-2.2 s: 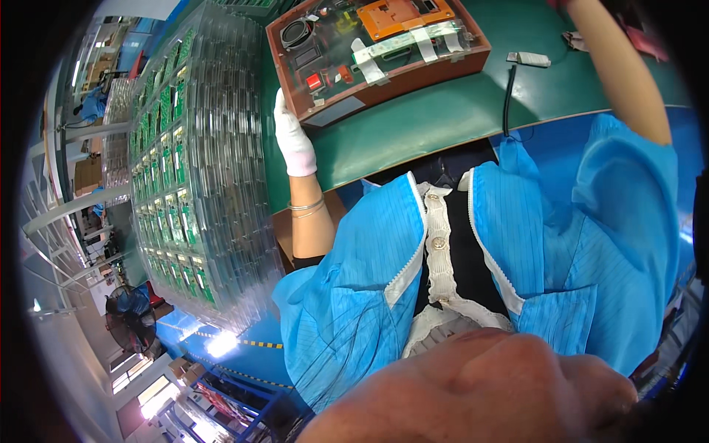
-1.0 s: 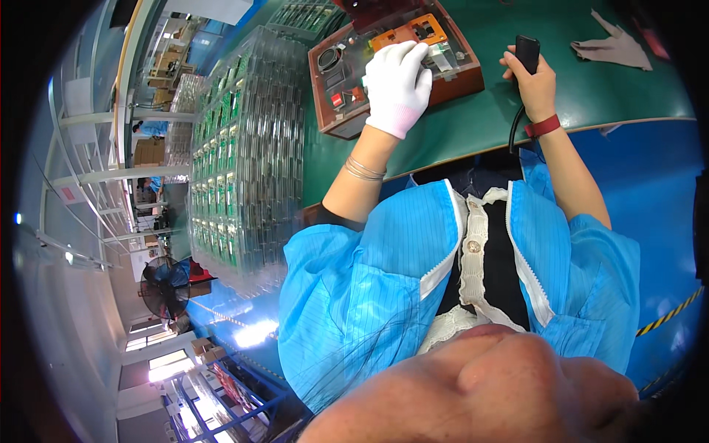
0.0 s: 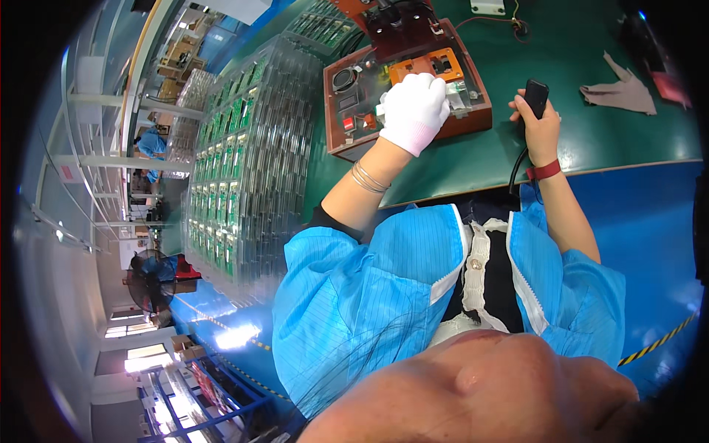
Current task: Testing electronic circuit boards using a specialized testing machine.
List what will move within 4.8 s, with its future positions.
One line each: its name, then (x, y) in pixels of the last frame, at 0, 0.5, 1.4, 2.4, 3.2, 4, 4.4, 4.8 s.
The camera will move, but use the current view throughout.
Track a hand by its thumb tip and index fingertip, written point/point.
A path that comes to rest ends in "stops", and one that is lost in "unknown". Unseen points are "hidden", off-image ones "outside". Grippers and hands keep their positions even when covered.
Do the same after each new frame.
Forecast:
black handheld device: (537, 97) (538, 96) (576, 98) (577, 79) (548, 57) (535, 58) stops
green circuit board: (255, 74) (255, 74) (255, 74) (255, 74) (255, 74) (262, 60) (370, 91) (377, 102)
left hand: (438, 99)/(435, 90) (444, 101)/(437, 88) (346, 124)/(341, 109) (347, 119)/(348, 109) (272, 105)/(265, 92) (258, 49)/(253, 33) (357, 95)/(360, 82) (358, 114)/(366, 99)

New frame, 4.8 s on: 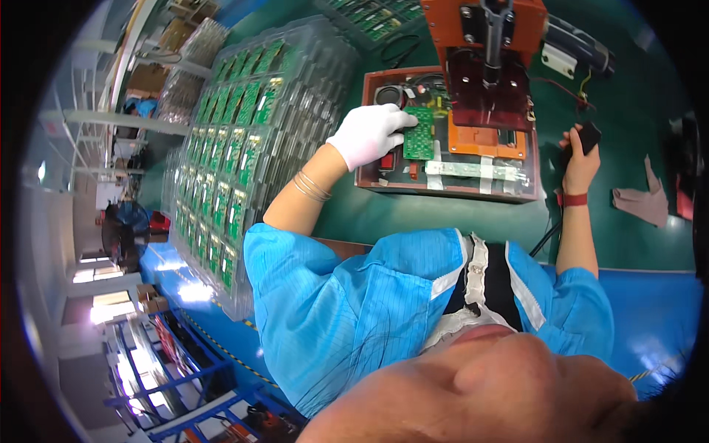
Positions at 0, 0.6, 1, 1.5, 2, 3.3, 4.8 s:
black handheld device: (586, 138) (582, 139) (582, 138) (577, 140) hidden (521, 132) (565, 138)
green circuit board: (418, 133) (417, 143) (430, 136) (489, 141) (493, 143) hidden hidden
red-handled clamp lever: hidden hidden hidden hidden hidden (511, 61) (518, 99)
left hand: (394, 142)/(406, 126) (401, 139)/(409, 130) (421, 145)/(433, 120) (476, 157)/(487, 132) (470, 181)/(477, 145) (388, 149)/(383, 119) (365, 126)/(371, 108)

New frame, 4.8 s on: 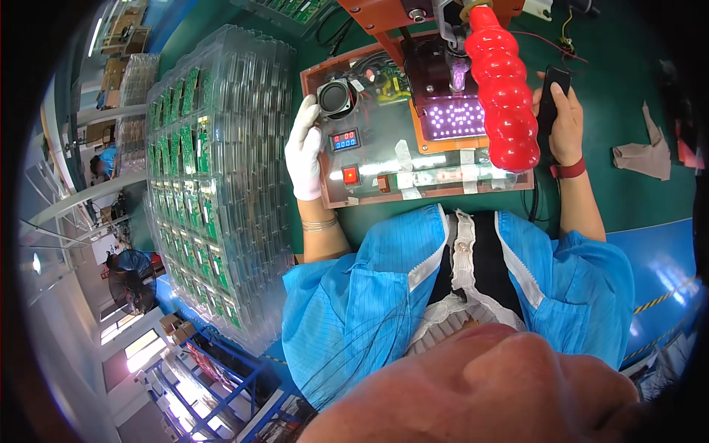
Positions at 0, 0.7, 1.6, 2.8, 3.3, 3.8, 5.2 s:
black handheld device: (554, 94) (542, 131) (562, 95) (558, 98) (560, 102) (562, 103) (564, 85)
right hand: (554, 84)/(536, 73) (525, 162)/(518, 112) (562, 88)/(547, 76) (557, 92)/(543, 76) (556, 97)/(545, 78) (560, 97)/(547, 78) (558, 83)/(555, 60)

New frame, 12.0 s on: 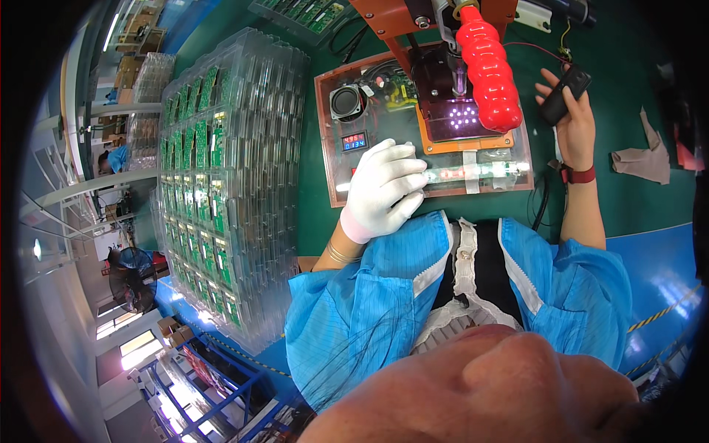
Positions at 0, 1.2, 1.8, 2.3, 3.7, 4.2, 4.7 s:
black handheld device: (565, 95) (487, 206) (490, 209) (508, 204) hidden hidden hidden
right hand: (567, 87)/(562, 68) (491, 203)/(483, 180) (489, 203)/(482, 181) (503, 197)/(500, 176) unknown

